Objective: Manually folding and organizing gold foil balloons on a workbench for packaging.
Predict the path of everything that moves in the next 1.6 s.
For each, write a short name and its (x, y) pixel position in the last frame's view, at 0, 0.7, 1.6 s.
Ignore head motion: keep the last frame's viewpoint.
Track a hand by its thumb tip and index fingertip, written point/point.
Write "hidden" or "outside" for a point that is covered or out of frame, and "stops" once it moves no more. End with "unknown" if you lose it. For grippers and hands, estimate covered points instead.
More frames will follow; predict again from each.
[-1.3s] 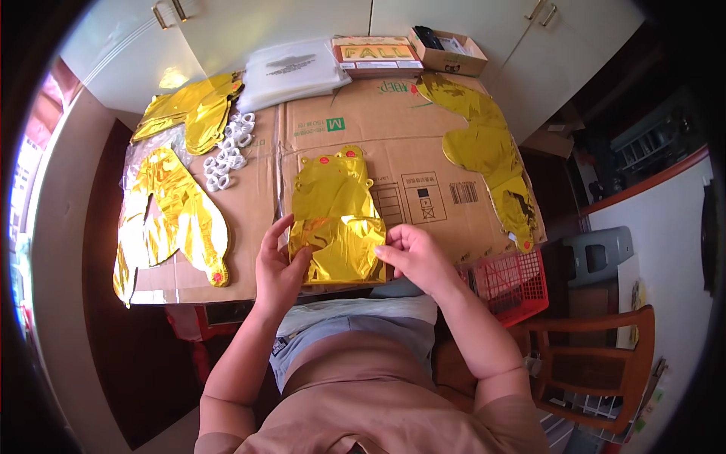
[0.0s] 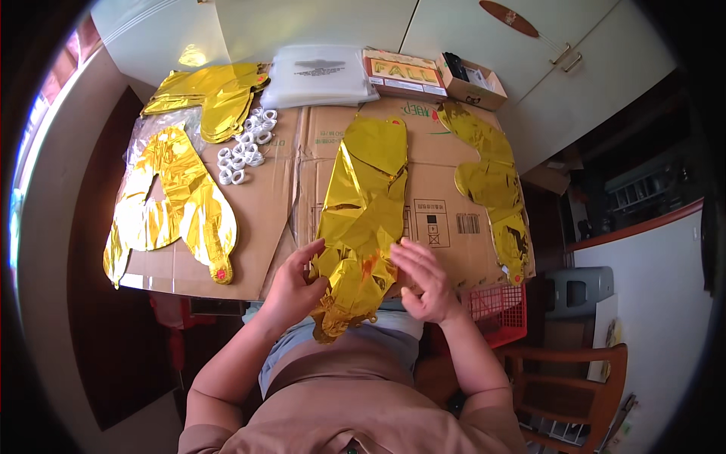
right hand: (404, 281)/(394, 257) (387, 269)/(386, 242) (381, 207)/(392, 173)

